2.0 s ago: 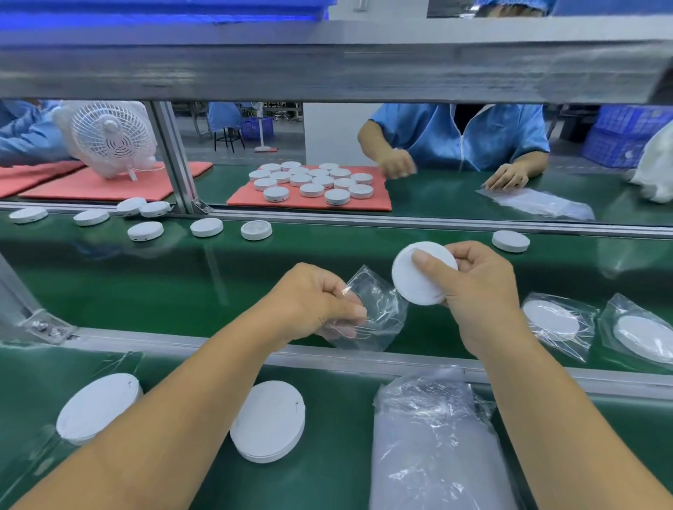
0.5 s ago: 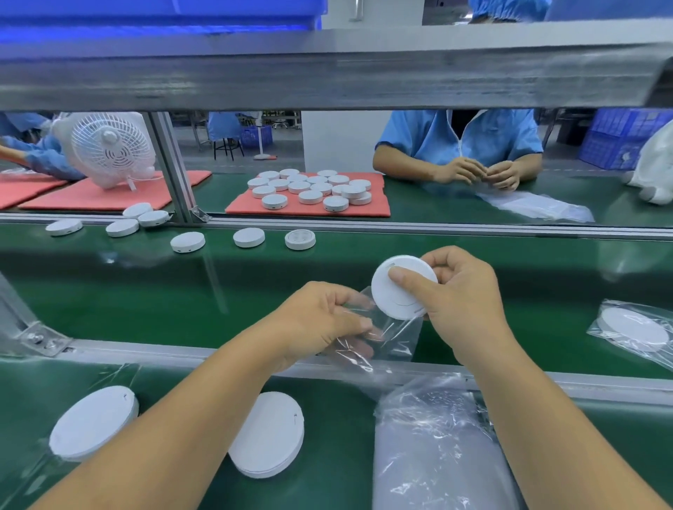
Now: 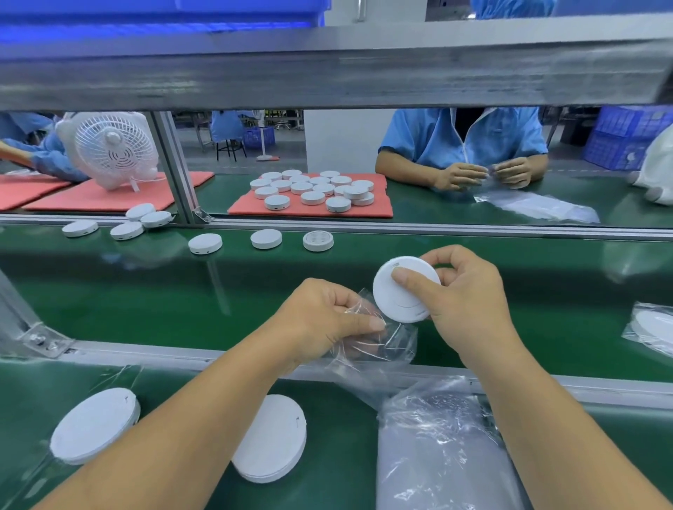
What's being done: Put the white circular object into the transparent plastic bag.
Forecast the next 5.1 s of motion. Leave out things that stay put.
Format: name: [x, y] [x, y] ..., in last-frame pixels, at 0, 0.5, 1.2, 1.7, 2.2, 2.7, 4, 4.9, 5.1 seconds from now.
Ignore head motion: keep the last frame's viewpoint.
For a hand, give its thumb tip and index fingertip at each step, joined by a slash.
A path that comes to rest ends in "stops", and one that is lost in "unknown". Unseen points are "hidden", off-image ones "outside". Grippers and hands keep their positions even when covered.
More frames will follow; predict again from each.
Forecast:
white round disc: [406, 289] [404, 289] [396, 300] [391, 316] [392, 325] [390, 329] [374, 348] [445, 316] [448, 333]
small clear plastic bag: [373, 345] [384, 343] [385, 350] [391, 324] [394, 331] [391, 337] [378, 350] [443, 318] [447, 334]
left hand: [380, 328]/[377, 324] [382, 314]/[386, 327] [388, 322]/[386, 322] [386, 290]/[375, 292] [387, 283]/[388, 309] [376, 323]/[373, 303] [369, 347]/[376, 320] [437, 383]/[401, 375] [411, 392]/[412, 397]
right hand: [394, 270]/[417, 266] [391, 272]/[412, 266] [386, 278]/[404, 278] [390, 299]/[390, 282] [386, 316]/[393, 302] [395, 316]/[396, 321] [398, 338]/[404, 333] [461, 295]/[476, 320] [458, 304]/[471, 319]

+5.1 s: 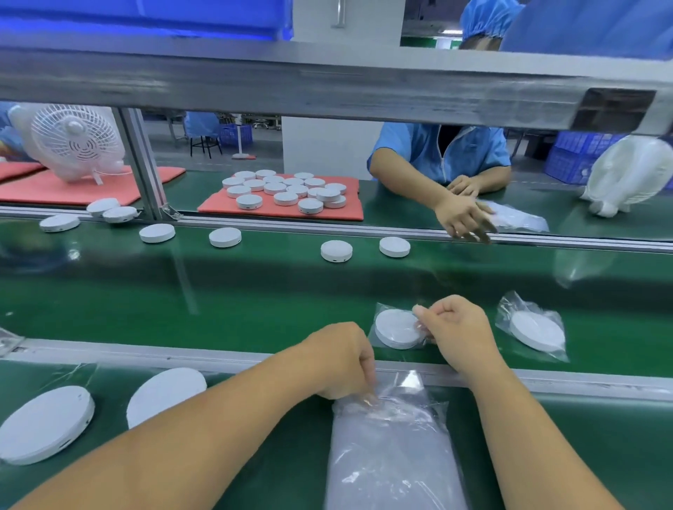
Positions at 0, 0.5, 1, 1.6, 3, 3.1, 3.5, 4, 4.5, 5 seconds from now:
white round disc: [399, 328] [409, 332] [430, 331] [425, 325] stops
white round disc: [223, 425] [223, 425] [223, 425] [223, 425] [165, 410] [191, 385] [311, 293] [307, 294] [255, 315] [406, 312]
small clear plastic bag: [399, 329] [407, 333] [429, 334] [432, 324] stops
small clear plastic bag: hidden hidden [404, 395] [355, 368] [223, 318] [235, 308] [258, 333] [257, 335] [269, 320] [408, 313]
left hand: [368, 385]/[369, 390] [379, 383]/[370, 383] [386, 395]/[369, 381] [360, 343]/[350, 367] [248, 297]/[242, 318] [258, 305]/[251, 317] [297, 320]/[293, 324] [296, 307]/[298, 320] [300, 284]/[311, 304] [366, 375]/[359, 372]
right hand: [416, 303]/[427, 317] [419, 308]/[416, 305] [432, 317]/[437, 308] [348, 364]/[354, 356] [225, 433]/[245, 391] [253, 396]/[264, 365] [344, 295]/[355, 274] [343, 293]/[355, 272] [312, 310]/[309, 304] [435, 307]/[446, 313]

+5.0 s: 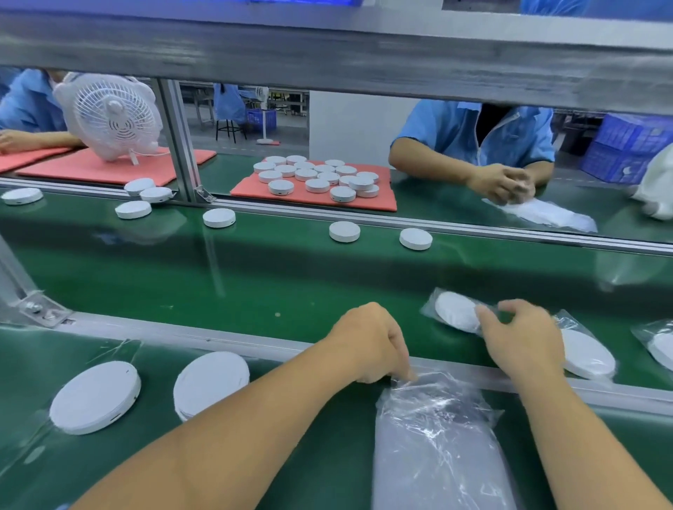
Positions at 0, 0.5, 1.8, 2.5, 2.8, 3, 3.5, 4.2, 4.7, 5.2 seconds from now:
white round disc: [459, 311] [564, 321] [564, 321] [564, 321] [564, 321] [564, 321] [564, 321] [564, 321] hidden hidden
white round disc: [265, 423] [265, 423] [407, 281] [365, 316] [447, 300] [449, 312] [470, 319] [560, 322] stops
white round disc: [210, 383] [210, 383] [210, 383] [210, 383] [211, 392] [223, 386] [322, 372] stops
white round disc: hidden hidden hidden hidden [214, 415] [233, 409] [336, 385] stops
white round disc: [95, 396] [95, 396] [95, 396] [95, 396] [95, 396] [95, 396] [160, 395] [268, 392] [270, 378] [270, 378]
small clear plastic bag: [456, 311] [577, 329] [577, 329] [577, 329] [577, 329] [577, 329] [577, 329] [577, 329] hidden hidden
small clear plastic bag: [421, 391] [363, 286] [366, 340] [367, 311] [447, 306] [450, 315] [475, 325] [570, 324] stops
small clear plastic bag: hidden hidden hidden hidden hidden hidden hidden [455, 399] [393, 296] [298, 280]
left hand: [410, 373]/[402, 369] [324, 271]/[333, 278] [364, 326]/[365, 261] [369, 278]/[358, 264] [269, 389]/[248, 313] [234, 427]/[241, 362] [231, 407]/[224, 299] [288, 364]/[292, 298] [372, 279]/[377, 293] [299, 252]/[315, 274]
right hand: [481, 307]/[491, 314] [409, 301]/[404, 346] [408, 273]/[419, 261] [371, 293]/[363, 290] [472, 294]/[467, 299] [477, 316]/[471, 324] [449, 319]/[450, 330] [438, 362]/[449, 378] [435, 278]/[443, 259] [303, 394]/[318, 352]

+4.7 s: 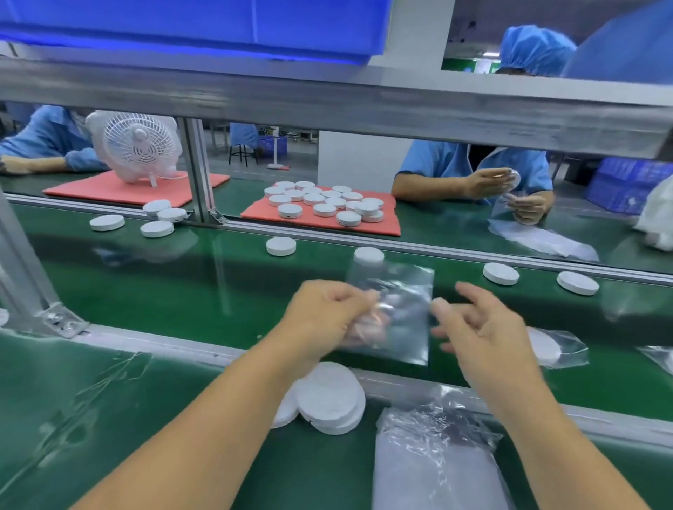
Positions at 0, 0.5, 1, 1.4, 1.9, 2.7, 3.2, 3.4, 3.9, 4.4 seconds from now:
white round disc: [327, 391] [324, 393] [422, 291] [415, 305] [421, 301] [425, 327] [487, 333] [511, 336] stops
white round disc: [339, 416] [339, 416] [339, 416] [339, 416] [339, 416] [339, 416] [339, 416] [339, 416] [339, 416] [338, 395]
small clear plastic bag: [389, 312] [304, 296] [347, 306] [379, 327] [376, 329] [426, 326] [484, 335] [519, 339] stops
small clear plastic bag: hidden hidden hidden hidden hidden hidden [442, 407] [429, 383] [356, 329] [322, 317]
left hand: [374, 299]/[378, 313] [305, 272]/[319, 294] [344, 311]/[345, 320] [372, 319]/[380, 330] [371, 332]/[383, 315] [414, 320]/[390, 316] [416, 383]/[409, 390] [419, 357]/[407, 366] [339, 315]/[333, 287] [315, 298]/[310, 306]
right hand: [432, 300]/[441, 282] [305, 409]/[320, 369] [410, 289]/[433, 262] [402, 307]/[427, 271] [412, 302]/[431, 274] [438, 306]/[432, 305] [481, 310]/[482, 310] [424, 316]/[404, 363] [371, 321]/[372, 329] [326, 399]/[357, 395]

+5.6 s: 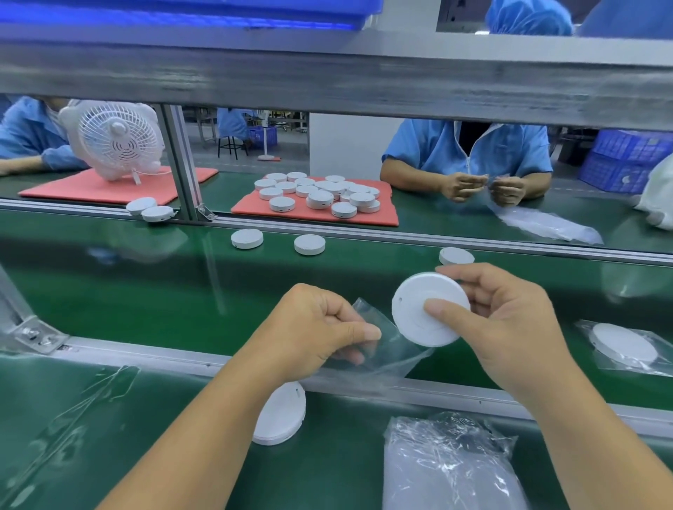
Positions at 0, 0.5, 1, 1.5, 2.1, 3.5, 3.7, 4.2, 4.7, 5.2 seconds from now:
white round disc: [430, 309] [430, 314] [435, 312] [397, 334] [495, 348] [570, 362] stops
white round disc: [277, 412] [277, 412] [277, 412] [277, 412] [277, 412] [261, 413] [249, 417] [428, 313] [432, 311] [429, 301]
small clear plastic bag: [379, 345] [380, 346] [372, 353] [396, 346] [487, 352] [654, 374] stops
small clear plastic bag: hidden hidden hidden hidden [461, 446] [283, 305] [285, 307] [384, 362] [377, 371] [373, 357]
left hand: [378, 331]/[367, 337] [382, 335]/[366, 338] [380, 335]/[373, 340] [391, 298]/[391, 316] [448, 447]/[428, 424] [263, 262]/[272, 284] [271, 273]/[265, 310] [390, 341]/[375, 341] [381, 322]/[374, 331] [377, 343]/[370, 312]
right hand: [425, 305]/[437, 275] [424, 312]/[432, 280] [431, 311]/[437, 277] [397, 328]/[383, 302] [502, 315]/[510, 307] [247, 407]/[296, 384] [246, 425]/[272, 379] [413, 306]/[429, 279] [420, 307]/[433, 279] [421, 300]/[434, 270]

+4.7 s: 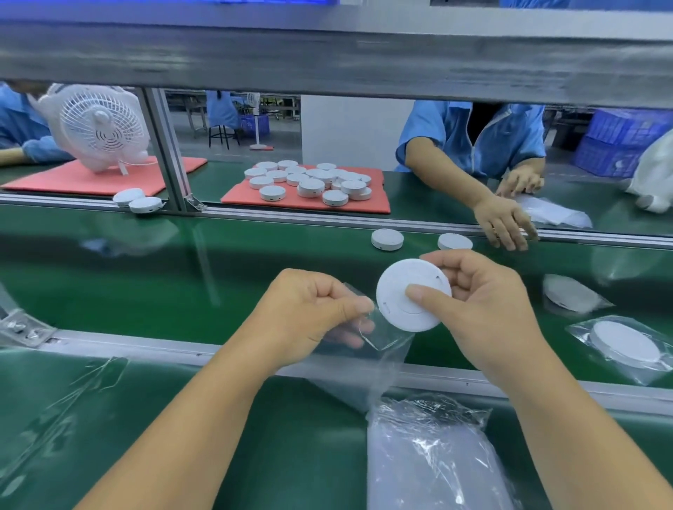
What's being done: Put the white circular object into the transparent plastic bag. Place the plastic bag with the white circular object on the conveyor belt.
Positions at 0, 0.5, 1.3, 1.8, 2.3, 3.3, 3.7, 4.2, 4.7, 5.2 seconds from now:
white round disc: [413, 294] [411, 284] [403, 300] [358, 321] [566, 394] stops
small clear plastic bag: [363, 355] [360, 342] [354, 346] [359, 332] [573, 401] stops
stack of clear plastic bags: [435, 457] [435, 457] [435, 457] [435, 457] [435, 457] [376, 436] [374, 444] [381, 457] [381, 459] [379, 454]
left hand: [368, 307]/[361, 316] [365, 328]/[358, 298] [376, 318]/[360, 287] [366, 283]/[359, 277] [421, 395]/[395, 393] [369, 332]/[376, 374] [361, 313]/[372, 343] [361, 353]/[364, 364] [360, 354]/[363, 369] [352, 328]/[356, 346]
right hand: [407, 291]/[419, 264] [407, 284]/[420, 254] [397, 299]/[409, 264] [369, 313]/[360, 296] [480, 333]/[494, 318] [399, 374]/[413, 403] [406, 354]/[433, 397] [403, 389]/[403, 394] [386, 378]/[387, 383] [415, 328]/[411, 353]

